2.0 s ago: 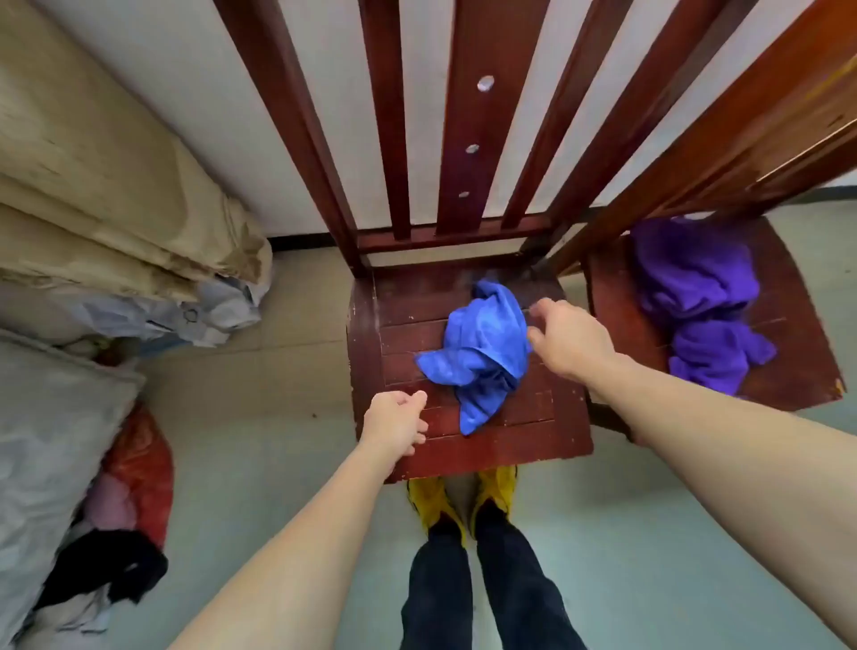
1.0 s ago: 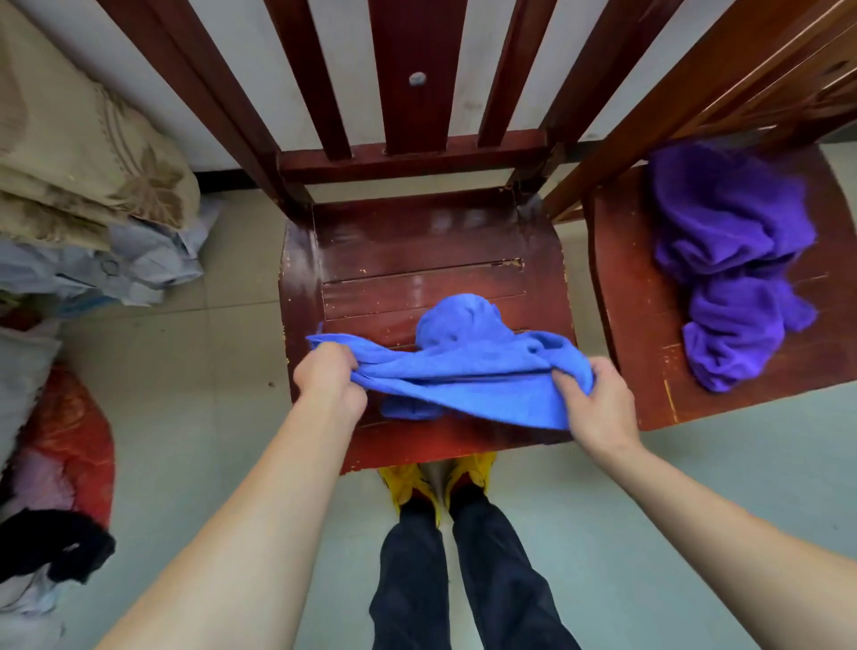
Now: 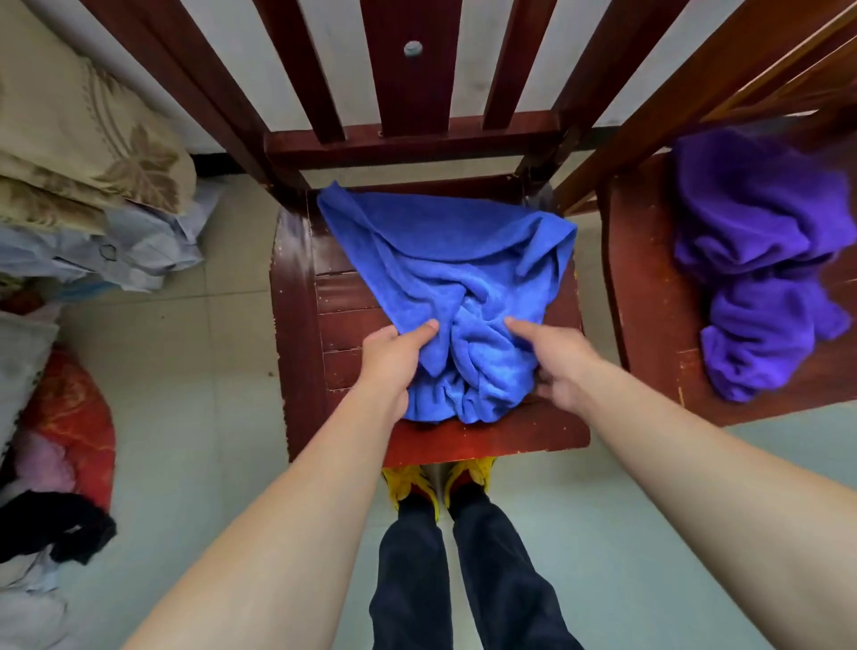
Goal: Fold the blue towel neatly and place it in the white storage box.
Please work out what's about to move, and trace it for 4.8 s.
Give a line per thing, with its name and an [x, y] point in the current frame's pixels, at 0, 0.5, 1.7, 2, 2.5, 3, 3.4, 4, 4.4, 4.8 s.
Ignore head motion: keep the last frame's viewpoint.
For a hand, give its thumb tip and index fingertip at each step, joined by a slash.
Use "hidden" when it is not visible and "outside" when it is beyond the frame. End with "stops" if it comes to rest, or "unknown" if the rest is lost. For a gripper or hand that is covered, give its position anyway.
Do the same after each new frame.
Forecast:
blue towel: [455, 292] [438, 352] [441, 310] [448, 308] [441, 290] [442, 296] [441, 287] stops
left hand: [433, 321]/[433, 326] [342, 382]/[331, 393] [308, 243]/[286, 234] [376, 356]/[354, 372] [313, 280]/[315, 288] [325, 337]/[315, 347] [380, 302]/[373, 302] [321, 281]/[317, 286] [410, 340]/[397, 341] [338, 304]/[317, 319]
right hand: [501, 323]/[504, 330] [531, 373]/[552, 362] [568, 229]/[585, 219] [531, 342]/[541, 354] [557, 245]/[560, 262] [571, 318]/[575, 336] [530, 296]/[534, 299] [590, 256]/[580, 282] [515, 350]/[526, 352] [587, 283]/[583, 299]

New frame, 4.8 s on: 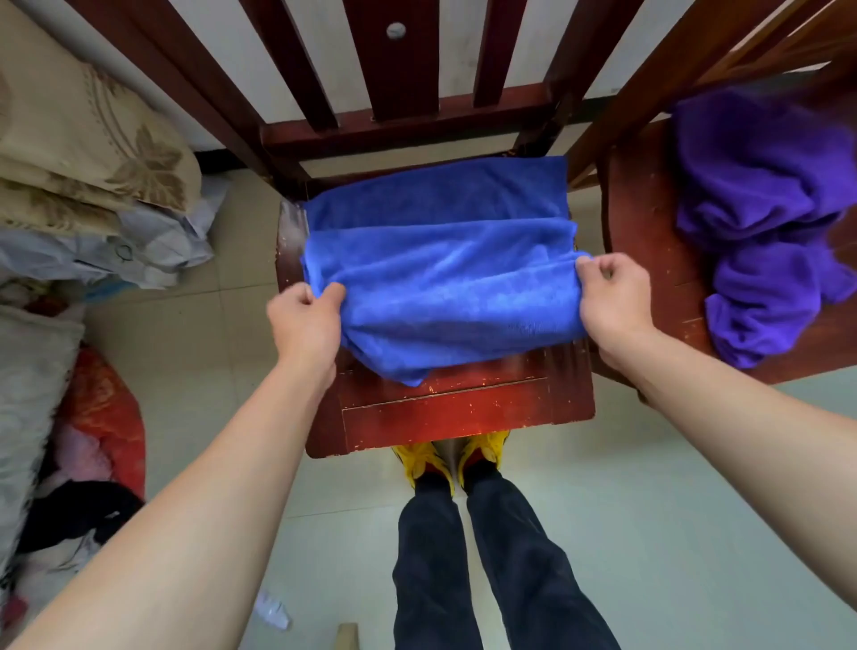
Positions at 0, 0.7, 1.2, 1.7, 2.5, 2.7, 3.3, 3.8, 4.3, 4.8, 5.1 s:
blue towel: [445, 265] [443, 292] [453, 353] [462, 518] [473, 545] [473, 494] [472, 406] [457, 367] [448, 336] stops
left hand: [341, 289]/[321, 305] [380, 394]/[364, 411] [326, 485]/[323, 476] outside/[324, 624] outside/[331, 640] [338, 588]/[328, 584] [308, 488]/[330, 482] [294, 317]/[293, 335] [321, 235]/[321, 246] [331, 246]/[303, 249] [338, 401]/[318, 406]
right hand: [585, 257]/[582, 273] [549, 334]/[557, 343] [588, 443]/[603, 442] [615, 629]/[638, 636] [664, 609]/[672, 608] [653, 534]/[668, 535] [637, 444]/[628, 443] [594, 286]/[609, 291] [555, 219]/[561, 223] [556, 237]/[580, 240] [591, 387]/[595, 383]

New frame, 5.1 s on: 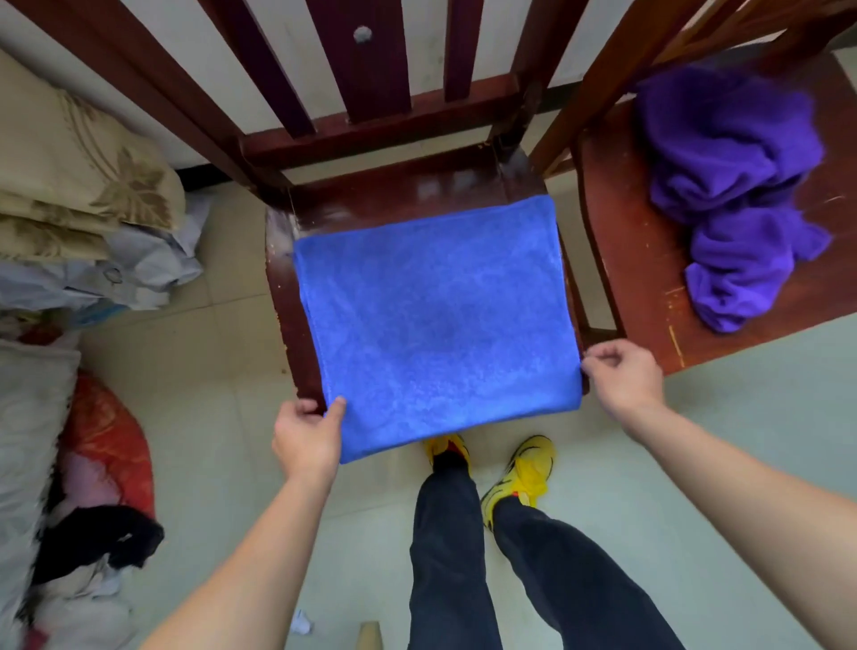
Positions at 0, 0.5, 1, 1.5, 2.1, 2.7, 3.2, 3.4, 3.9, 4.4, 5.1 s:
blue towel: [438, 326] [444, 327] [454, 358] [447, 342] [452, 367] [455, 351] [452, 360] [453, 379] [433, 353] [406, 301] [438, 367]
left hand: [339, 399]/[319, 406] [318, 428]/[321, 435] [348, 493]/[351, 487] [358, 442]/[346, 460] [360, 466]/[353, 482] [353, 339]/[338, 297] [327, 334]/[320, 326] [304, 360]/[310, 332] outside [129, 406]/[149, 397] [272, 410]/[284, 405]
right hand: [583, 363]/[586, 359] [585, 362]/[595, 382] [605, 417]/[607, 423] [570, 384]/[579, 365] [579, 414]/[586, 421] [527, 297]/[534, 256] [552, 291]/[548, 278] [580, 317]/[583, 309] [761, 175]/[781, 163] [691, 270]/[688, 268] [578, 341]/[581, 330]

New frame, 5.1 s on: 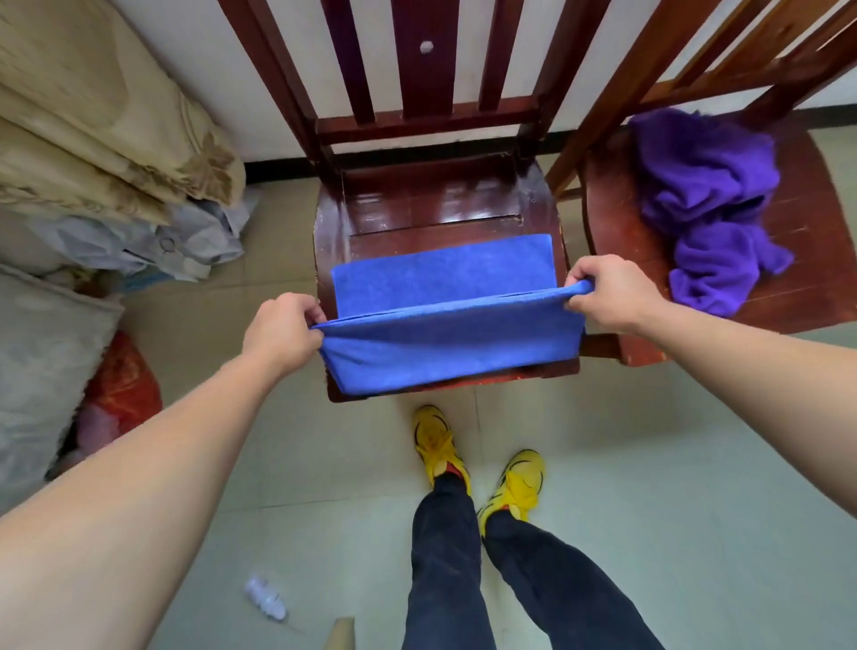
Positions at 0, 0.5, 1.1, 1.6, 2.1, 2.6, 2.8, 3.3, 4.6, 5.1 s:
blue towel: [451, 316] [448, 299] [447, 302] [450, 304] [451, 303] [456, 287] [431, 295] [418, 304] [432, 306] [462, 297]
left hand: [309, 336]/[321, 330] [330, 253]/[333, 245] [372, 376]/[357, 304] [392, 296]/[372, 257] [460, 340]/[449, 273] [388, 337]/[376, 286] [344, 343]/[333, 301] [329, 332]/[322, 299] [433, 290]/[436, 289] [448, 202]/[442, 246]
right hand: [571, 308]/[573, 297] [548, 242]/[549, 221] [576, 327]/[577, 283] [515, 290]/[521, 247] [529, 289]/[534, 288] [501, 271]/[507, 247] [439, 294]/[441, 272] [414, 297]/[413, 280] [448, 330]/[489, 309] [516, 296]/[508, 280]

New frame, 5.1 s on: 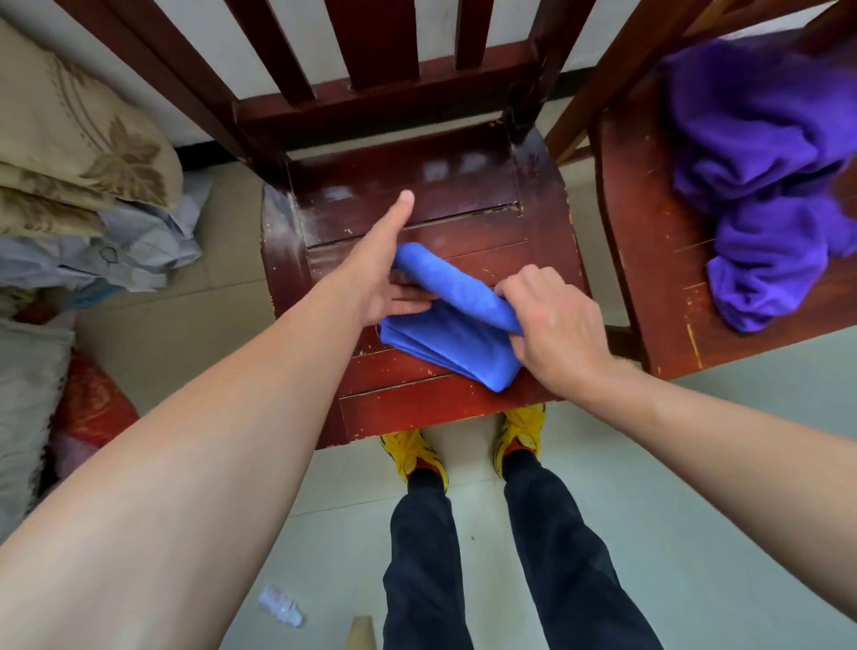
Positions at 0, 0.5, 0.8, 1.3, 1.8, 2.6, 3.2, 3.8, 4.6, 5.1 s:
blue towel: [453, 319] [437, 342] [461, 331] [452, 340] [455, 370] hidden hidden hidden hidden hidden
left hand: [423, 203]/[423, 254] [375, 327]/[373, 296] [408, 325]/[436, 285] [426, 336]/[425, 277] [406, 363]/[428, 316] outside unknown
right hand: [520, 318]/[508, 299] [498, 400]/[483, 381] [481, 383]/[479, 358] [461, 376]/[471, 348] [481, 386]/[498, 352] outside unknown

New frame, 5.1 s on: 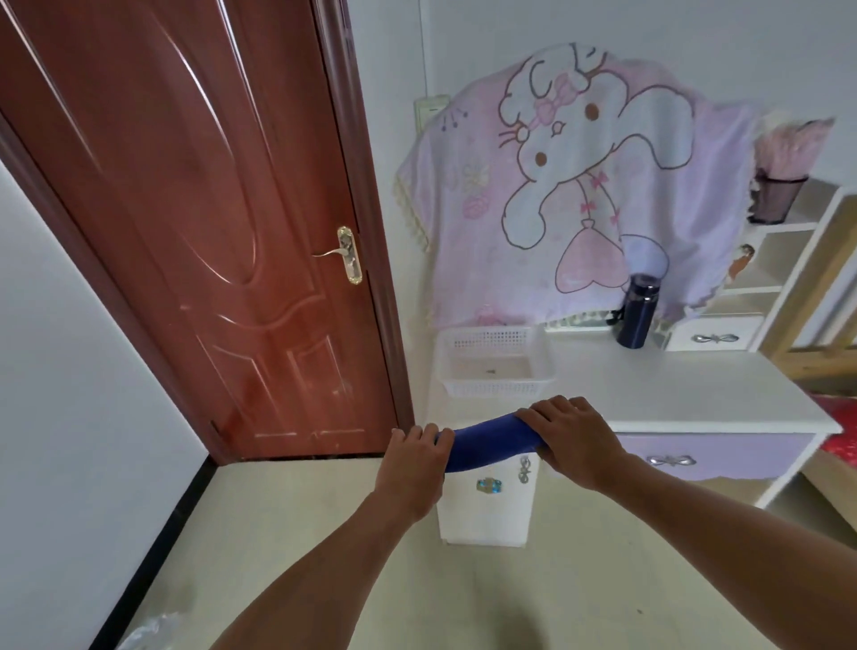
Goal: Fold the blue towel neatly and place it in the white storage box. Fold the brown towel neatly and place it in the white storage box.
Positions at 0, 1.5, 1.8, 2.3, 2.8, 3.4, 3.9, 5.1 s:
blue towel: [490, 441] [458, 341] [457, 336] [460, 345] [460, 326] hidden hidden hidden
left hand: [434, 464]/[442, 431] [461, 365]/[459, 364] [472, 369]/[465, 378] [480, 370]/[470, 381] [383, 433]/[375, 439] outside unknown
right hand: [545, 455]/[529, 424] [462, 344]/[459, 347] [456, 336]/[452, 331] [473, 353]/[453, 349] [394, 366]/[386, 369] outside unknown

